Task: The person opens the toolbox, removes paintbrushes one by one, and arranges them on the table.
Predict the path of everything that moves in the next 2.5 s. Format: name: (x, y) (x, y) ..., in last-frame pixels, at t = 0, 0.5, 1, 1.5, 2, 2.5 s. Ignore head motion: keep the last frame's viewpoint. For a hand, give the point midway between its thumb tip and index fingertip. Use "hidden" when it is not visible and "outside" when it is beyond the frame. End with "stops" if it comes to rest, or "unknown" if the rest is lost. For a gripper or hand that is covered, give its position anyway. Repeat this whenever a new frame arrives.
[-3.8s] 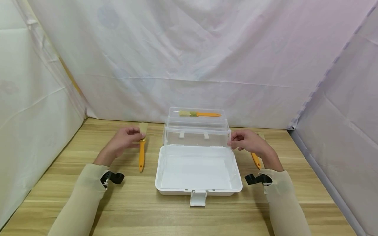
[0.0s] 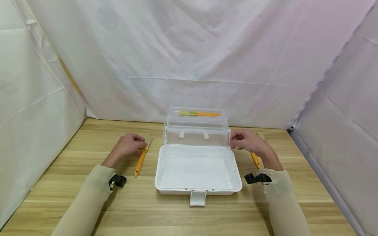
left hand: (145, 144) (145, 144) (144, 139) (147, 131) (154, 120) unknown

